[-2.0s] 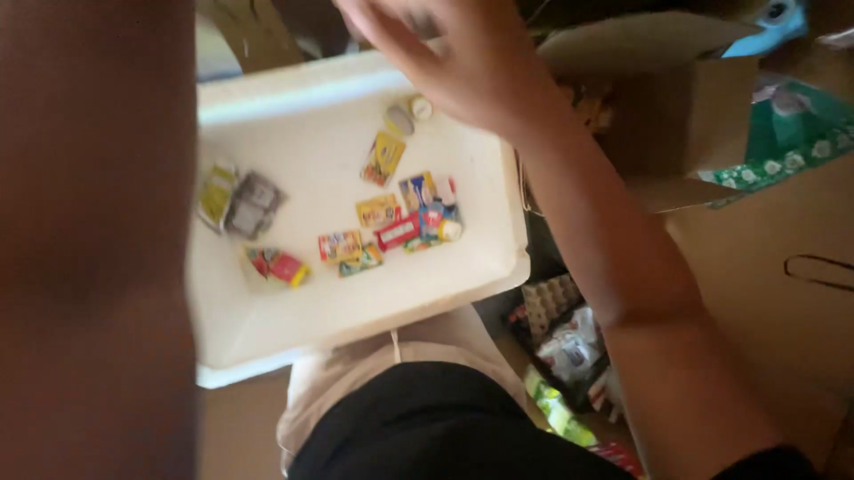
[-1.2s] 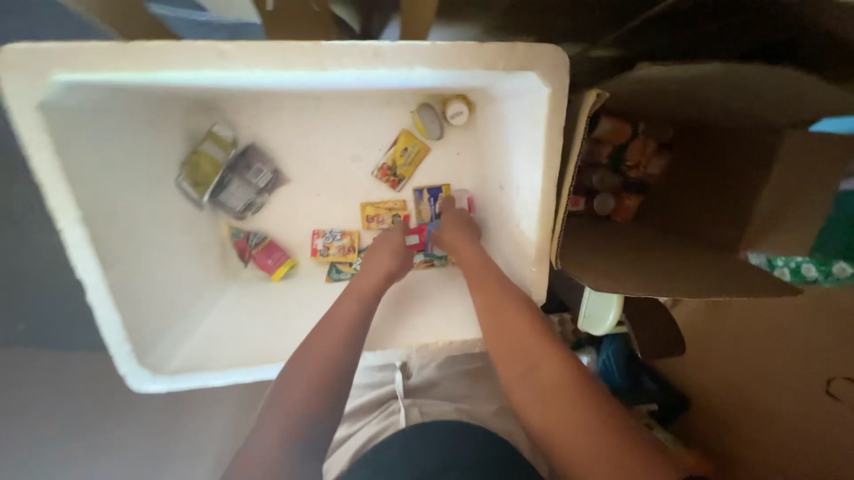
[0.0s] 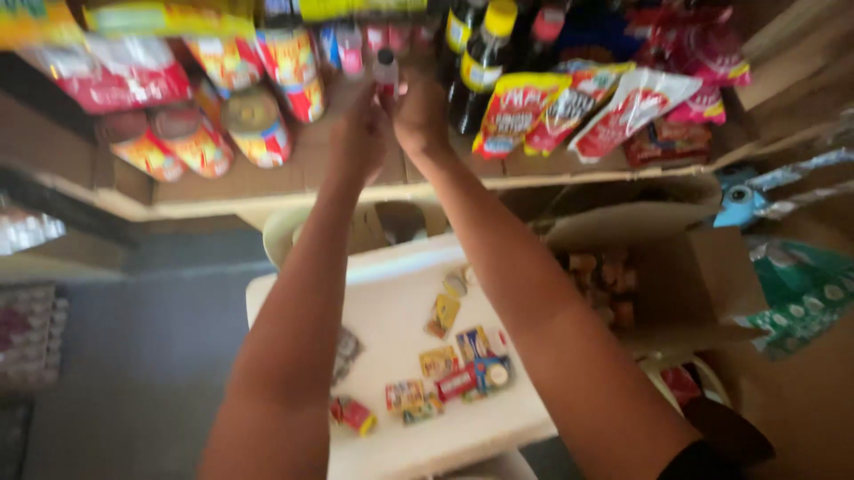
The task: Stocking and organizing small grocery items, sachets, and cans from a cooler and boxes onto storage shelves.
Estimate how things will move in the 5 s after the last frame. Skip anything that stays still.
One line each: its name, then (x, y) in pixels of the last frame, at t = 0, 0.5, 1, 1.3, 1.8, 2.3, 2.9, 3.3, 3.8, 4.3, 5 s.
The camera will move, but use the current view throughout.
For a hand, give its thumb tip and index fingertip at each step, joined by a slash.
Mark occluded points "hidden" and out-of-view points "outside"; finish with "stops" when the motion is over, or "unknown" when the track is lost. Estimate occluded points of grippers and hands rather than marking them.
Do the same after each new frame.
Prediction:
small clear bottle with pink label and black cap: (386, 76) (380, 69) hidden hidden hidden hidden hidden (346, 129) stops
small clear bottle with pink label and black cap: (500, 343) (500, 343) (500, 343) (486, 348) (459, 359) (424, 372) (436, 294) (405, 163) (398, 91) hidden hidden
yellow seasoning mix sachet: (443, 315) (443, 315) (443, 315) (443, 315) (443, 315) (443, 315) (443, 315) (443, 315) (443, 315) (443, 315) (419, 342)
right hand: (380, 86)/(388, 73) (382, 69)/(384, 56) (424, 182)/(425, 174) (467, 337)/(463, 324) (474, 365)/(472, 347) (433, 374)/(418, 368) (418, 298)/(430, 275) (390, 171)/(398, 152) (397, 91)/(407, 78) unknown

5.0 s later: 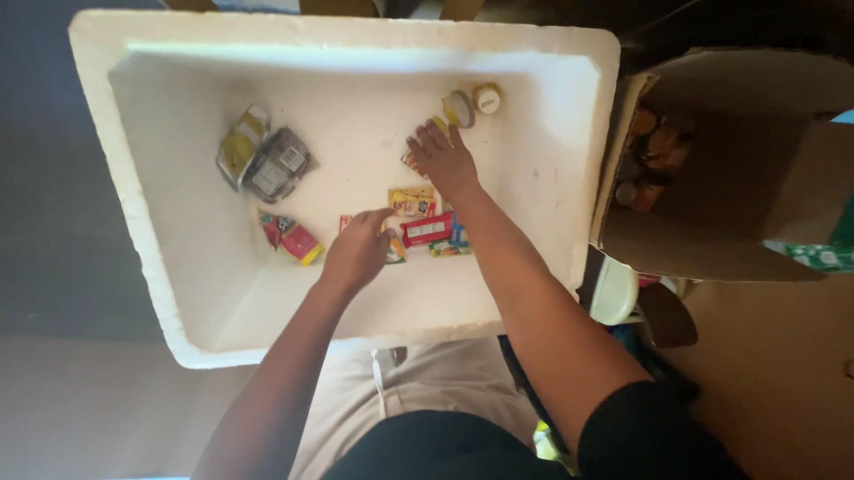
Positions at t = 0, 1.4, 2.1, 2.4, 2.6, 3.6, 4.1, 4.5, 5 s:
yellow seasoning mix sachet: (424, 147) (575, 345) (492, 431) outside hidden hidden hidden hidden hidden
left hand: (390, 234)/(391, 211) (573, 328)/(548, 287) (456, 364)/(405, 336) unknown
right hand: (423, 166)/(412, 139) (577, 316)/(563, 266) (529, 399)/(509, 331) outside/(463, 395) outside unknown

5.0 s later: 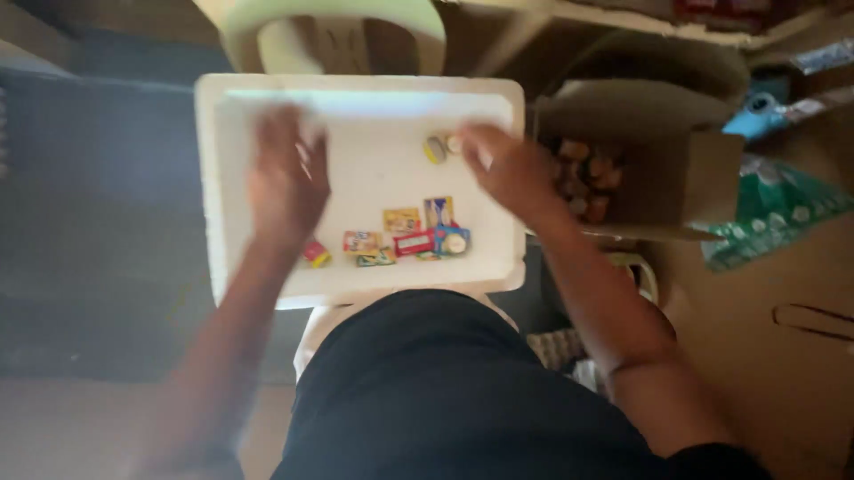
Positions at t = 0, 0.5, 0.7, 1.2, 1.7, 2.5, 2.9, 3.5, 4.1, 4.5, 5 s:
small white tub with yellow lid: (455, 243) (455, 243) (454, 237) (452, 214) (446, 170) (437, 209) (428, 221) (419, 218) (416, 228) (407, 229) (398, 228)
left hand: (323, 137)/(306, 110) (415, 208)/(412, 202) (410, 215)/(406, 207) (381, 222)/(379, 211) (423, 162)/(435, 148) (438, 186)/(430, 159) (421, 189)/(415, 174) (408, 184)/(404, 178) (402, 193)/(395, 184) (395, 197)/(385, 185) (390, 199)/(386, 183)
right hand: (463, 150)/(461, 135) (446, 225)/(440, 218) (419, 239)/(426, 240) (414, 218)/(410, 200) (444, 202)/(460, 160) (443, 217)/(452, 157) (434, 228)/(430, 170) (418, 241)/(422, 165) (413, 244)/(416, 173) (406, 247)/(406, 179) (404, 247)/(403, 185)

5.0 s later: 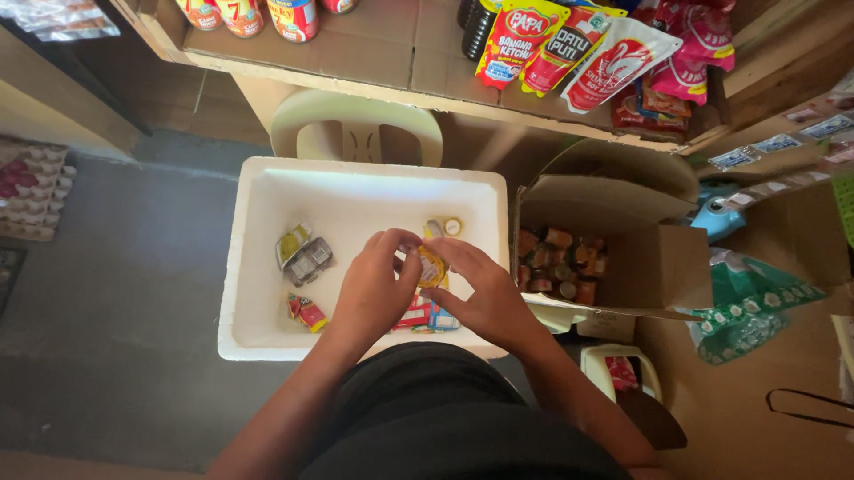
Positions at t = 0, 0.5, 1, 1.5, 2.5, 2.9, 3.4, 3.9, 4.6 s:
small white tub with yellow lid: (428, 267) (432, 254) (433, 261) (431, 266) (431, 267) (434, 265) (440, 250) (445, 249) (425, 242)
left hand: (418, 255)/(415, 243) (415, 247)/(416, 233) (430, 255)/(430, 239) (429, 262)/(423, 244) (426, 254)/(427, 244) (432, 259)/(432, 245) (430, 262)/(434, 230) (429, 260)/(438, 229) (397, 237)/(424, 221)
right hand: (428, 297)/(430, 244) (432, 283)/(433, 231) (435, 291)/(438, 238) (432, 294)/(434, 245) (427, 294)/(440, 241) (428, 290)/(442, 242) (433, 278)/(450, 228) (448, 282)/(450, 263) (441, 283)/(438, 260)

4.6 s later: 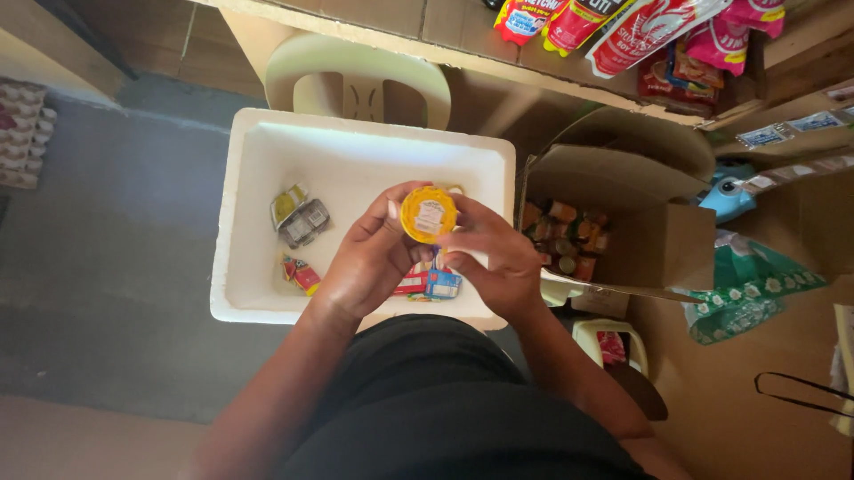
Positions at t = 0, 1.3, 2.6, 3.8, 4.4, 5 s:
small white tub with yellow lid: (427, 215) (436, 231) (443, 231) (359, 100) outside outside
left hand: (397, 208)/(427, 191) (404, 213)/(435, 206) (412, 217)/(437, 207) (325, 122)/(334, 109) outside outside
right hand: (442, 259)/(441, 235) (453, 226)/(457, 213) (458, 218)/(454, 211) (352, 126)/(369, 77) outside outside

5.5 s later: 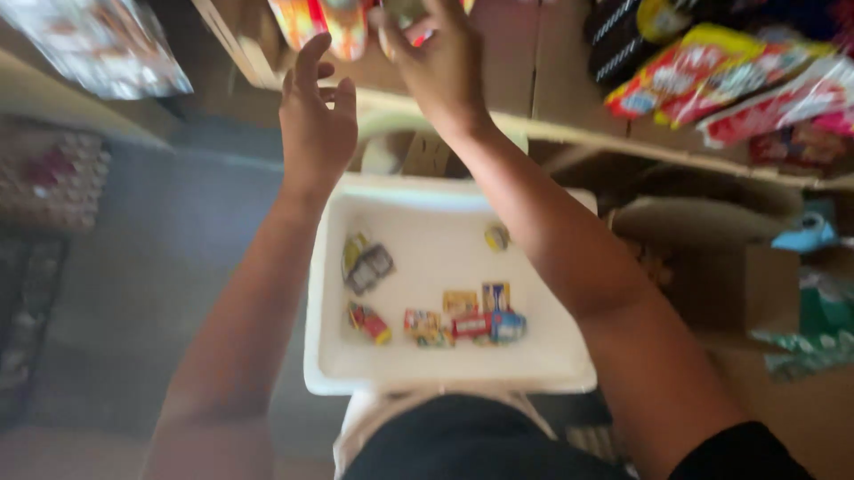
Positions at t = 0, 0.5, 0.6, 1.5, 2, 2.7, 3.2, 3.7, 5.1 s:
small white tub with yellow lid: (526, 256) (526, 256) (526, 256) (529, 288) (532, 315) (574, 340) (575, 343) (562, 331) (434, 71)
left hand: (348, 86)/(326, 37) (472, 325)/(470, 318) (482, 335)/(480, 330) (493, 319)/(492, 314) (503, 309)/(496, 287) (559, 333)/(548, 326) (545, 335)/(547, 323) (570, 354)/(556, 309) (399, 111)/(403, 71)
right hand: (373, 31)/outside (494, 357)/(493, 353) (506, 365)/(502, 357) (505, 269)/(504, 261) (550, 313)/(531, 291) (575, 337)/(563, 304) (577, 329)/(562, 302) (577, 310)/(549, 297) (437, 100)/(437, 58)

